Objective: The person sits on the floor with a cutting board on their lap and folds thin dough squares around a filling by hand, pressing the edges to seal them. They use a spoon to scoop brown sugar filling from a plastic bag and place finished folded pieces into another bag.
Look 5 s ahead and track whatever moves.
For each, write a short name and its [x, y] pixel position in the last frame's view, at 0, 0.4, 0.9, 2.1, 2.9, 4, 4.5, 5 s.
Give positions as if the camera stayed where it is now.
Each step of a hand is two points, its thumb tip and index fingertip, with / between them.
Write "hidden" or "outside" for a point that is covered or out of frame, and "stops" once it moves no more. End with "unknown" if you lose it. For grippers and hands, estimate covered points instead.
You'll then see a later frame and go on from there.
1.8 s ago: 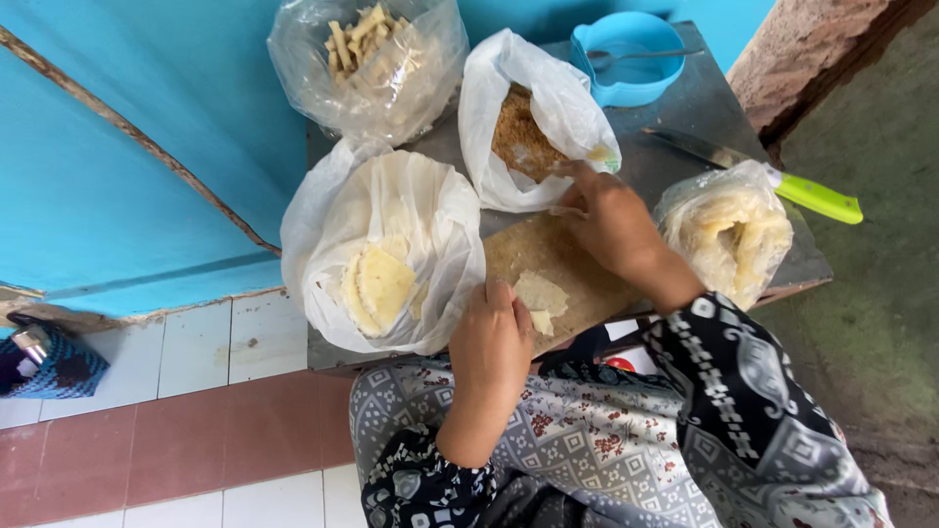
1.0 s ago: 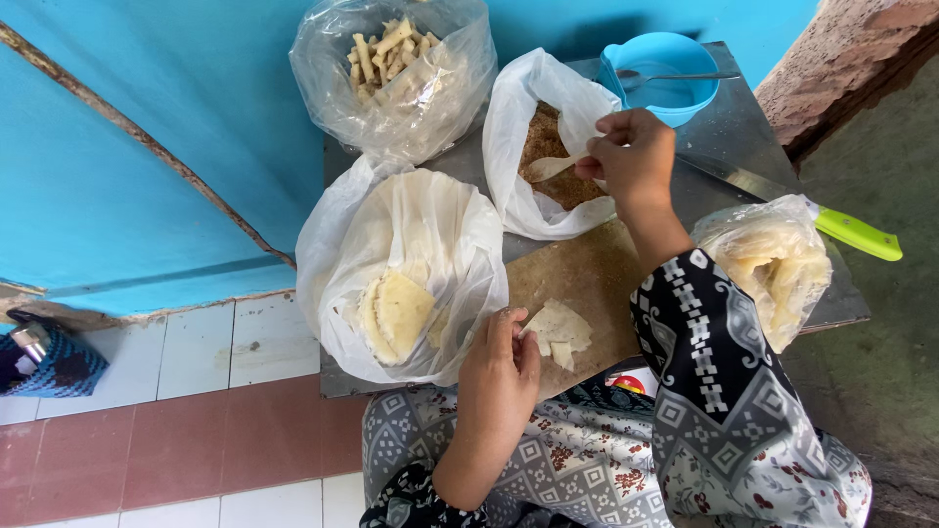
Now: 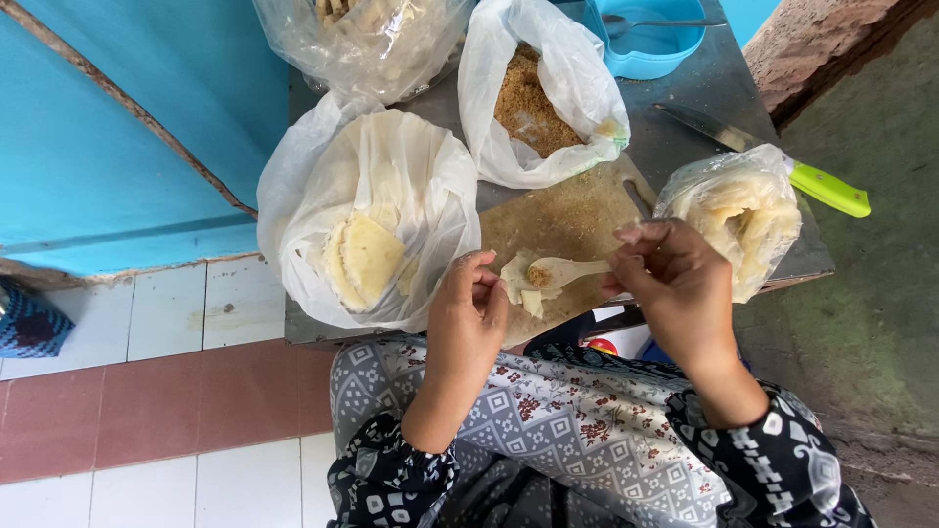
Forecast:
white plastic spoon: [569, 270] [543, 306] [606, 230] stops
left hand: [501, 286]/[490, 256] [511, 285]/[500, 254] [517, 283]/[512, 246] [522, 292]/[524, 280] [517, 281]/[508, 274] [500, 305]/[517, 270] [510, 279]/[509, 271] [517, 306]/[520, 284]
right hand: [618, 256]/[621, 239] [571, 362]/[546, 331] [665, 221]/[686, 193] [555, 303]/[550, 238] [539, 282]/[547, 242] [537, 303]/[535, 256] [533, 283]/[532, 238] [571, 287]/[573, 248]

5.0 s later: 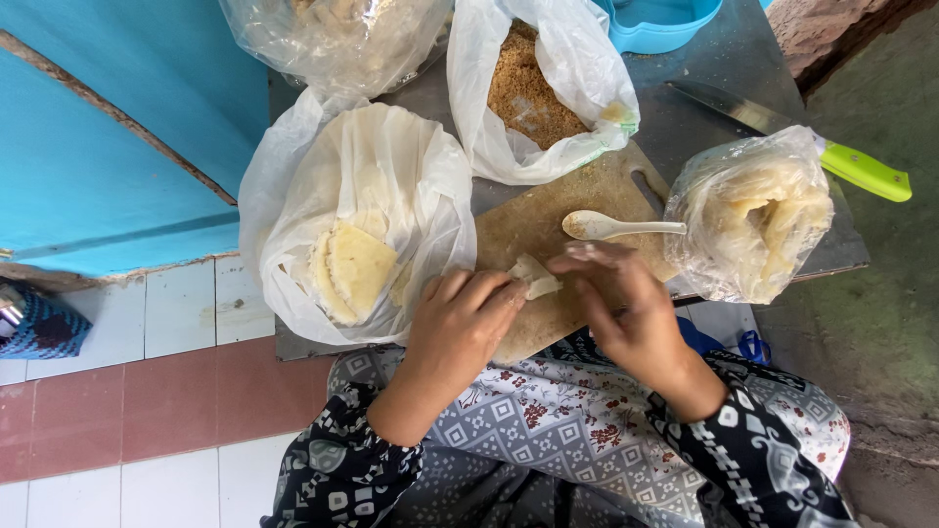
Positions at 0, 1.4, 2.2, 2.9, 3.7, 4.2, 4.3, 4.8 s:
thin dough wrapper: [533, 279] [531, 282] [523, 279] [523, 276] [519, 278] [523, 273] [523, 271] [522, 263]
left hand: [520, 307]/[522, 284] [520, 305]/[522, 285] [513, 303]/[511, 293] [517, 302]/[508, 279] [497, 310]/[510, 276] [515, 290]/[516, 270] [509, 289]/[516, 267] [516, 281]/[514, 239]
right hand: [576, 286]/[578, 245] [555, 312]/[560, 264] [531, 291]/[537, 248] [531, 282]/[536, 240] [535, 297]/[534, 258] [533, 290]/[528, 246] [533, 289]/[529, 244] [535, 277]/[533, 237]

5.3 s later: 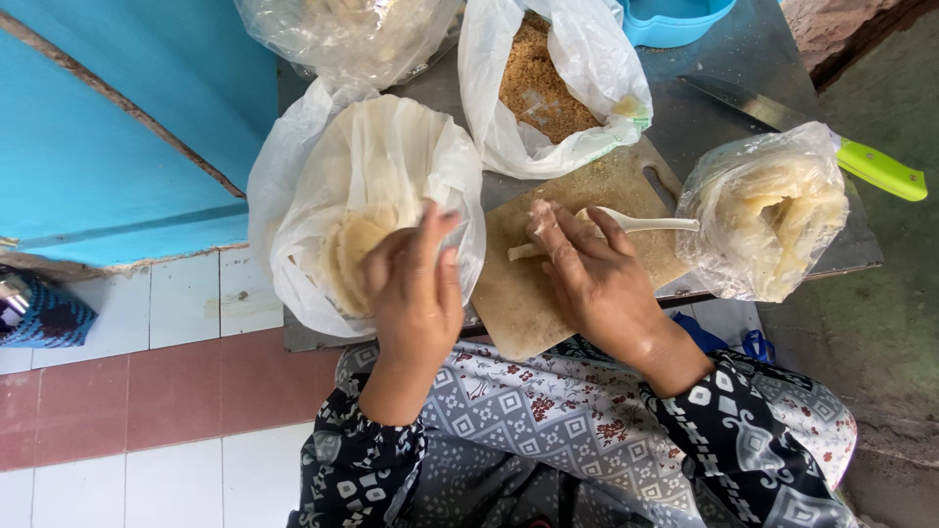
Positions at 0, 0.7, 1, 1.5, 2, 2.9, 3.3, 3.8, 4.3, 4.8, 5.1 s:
thin dough wrapper: [527, 251] [531, 218] hidden hidden hidden hidden hidden hidden hidden hidden hidden
thin dough wrapper: hidden hidden hidden [376, 270] [392, 261] [443, 237] [577, 216] [529, 260] [556, 238] [550, 271] [546, 275]
thin dough wrapper: hidden hidden hidden hidden hidden [388, 240] [397, 264] [398, 285] stops
left hand: [456, 245]/[434, 203] [375, 322]/[319, 307] [390, 303]/[319, 277] [339, 292]/[313, 278] [383, 267]/[374, 254] [377, 250]/[384, 239] [392, 258]/[366, 229] [519, 273]/[513, 251] [522, 243]/[516, 234] [522, 280]/[523, 265] [508, 311]/[517, 282]
right hand: [545, 266]/[540, 213] [534, 218]/[547, 133] outside [407, 251]/[409, 169] [413, 242]/[425, 157] [499, 219]/[498, 182] [577, 240]/[587, 213] [539, 279]/[547, 212] [572, 238]/[587, 180] [566, 273]/[548, 202] [604, 298]/[582, 262]

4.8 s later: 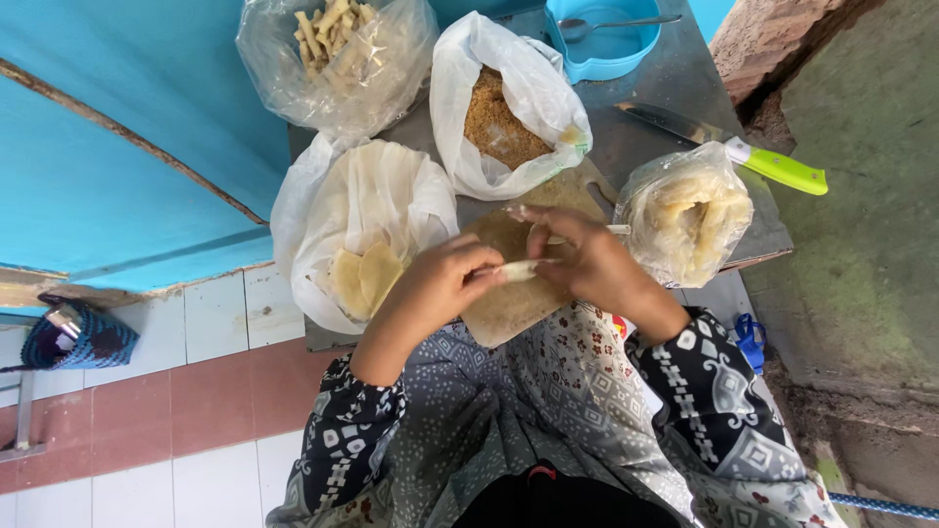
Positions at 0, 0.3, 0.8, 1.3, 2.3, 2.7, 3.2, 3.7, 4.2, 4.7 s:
white plastic spoon: [569, 235] [569, 235] [569, 235] [569, 235] [566, 165] [511, 135] [545, 178] [533, 285] [521, 306] [568, 224]
left hand: [499, 281]/[499, 268] [491, 307]/[497, 282] [488, 290]/[470, 284] [490, 294]/[475, 276] [500, 294]/[491, 293] [506, 296]/[497, 296] [492, 302]/[486, 296] [494, 296]/[489, 294] [510, 294]/[506, 290] [511, 301]/[508, 292]
right hand: [536, 272]/[516, 215] [572, 291]/[548, 262] [687, 247]/[669, 221] [583, 288]/[553, 259] [604, 185]/[624, 130] [543, 130]/[540, 77] [583, 182]/[596, 134] [576, 305]/[555, 258] [574, 323]/[549, 300] [569, 287]/[573, 226]

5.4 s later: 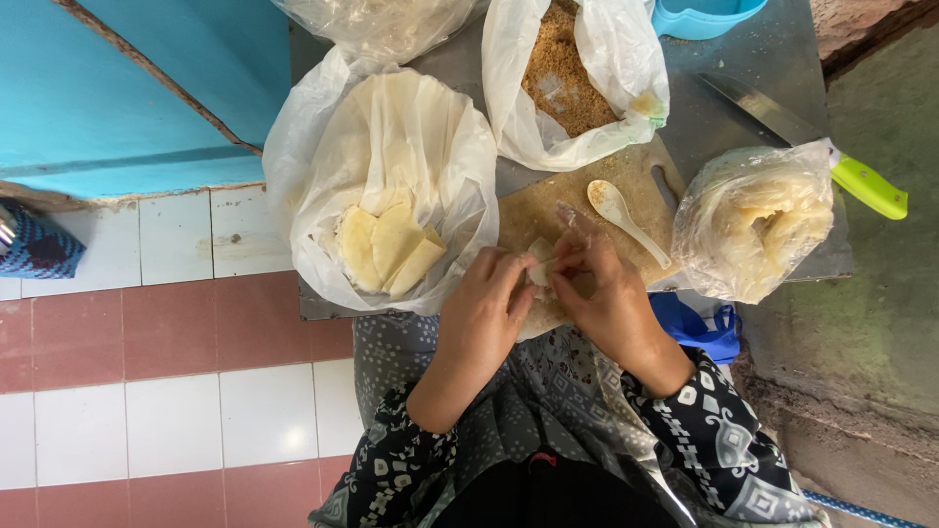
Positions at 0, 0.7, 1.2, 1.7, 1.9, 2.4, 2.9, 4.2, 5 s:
thin dough wrapper: [415, 264] [415, 264] [415, 264] [415, 264] [415, 264] [415, 264] [415, 264] [425, 248] [431, 241]
left hand: [533, 291]/[529, 263] [529, 300]/[528, 278] [531, 274]/[520, 267] [525, 285]/[519, 273] [522, 272]/[511, 267] [509, 287]/[526, 267] [524, 286]/[519, 238] [435, 274]/[426, 267] [415, 245]/[413, 227]
right hand: [555, 278]/[567, 212] [561, 283]/[591, 244] [551, 273]/[575, 221] [543, 291]/[551, 245] [547, 281]/[555, 224] [549, 268]/[556, 215] [560, 284]/[557, 233] unknown

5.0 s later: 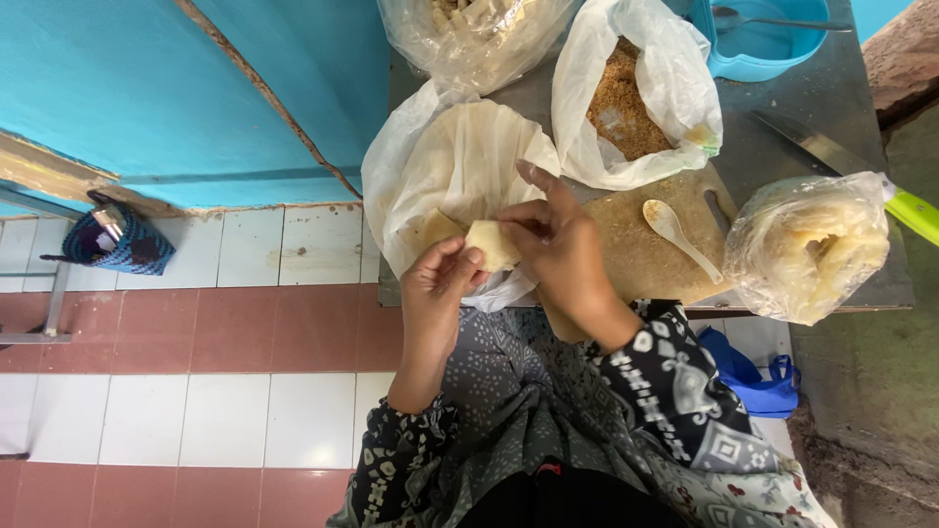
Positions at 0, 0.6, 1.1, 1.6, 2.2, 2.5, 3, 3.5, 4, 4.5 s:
white plastic spoon: [678, 236] [678, 236] [678, 236] [678, 236] [678, 236] [678, 236] [669, 235] [653, 118] [650, 131] [675, 141]
thin dough wrapper: [491, 245] [502, 237] [598, 267] [611, 290] [598, 270] [581, 270] [600, 273] stops
left hand: [473, 252]/[472, 236] [461, 253]/[458, 237] [562, 270]/[549, 238] [595, 281]/[602, 238] [562, 272]/[554, 226] [561, 279]/[546, 228] [566, 275]/[560, 268] [564, 278]/[558, 255] [563, 278]/[558, 256] [556, 274]/[551, 252]
right hand: [510, 230]/[522, 166] [544, 217]/[563, 172] [631, 249]/[628, 201] [804, 288]/[798, 252] [743, 300]/[719, 264] [597, 289]/[578, 246] [680, 262]/[698, 213] [679, 127]/[703, 84] [693, 127]/[712, 99] [717, 145]/[739, 118]

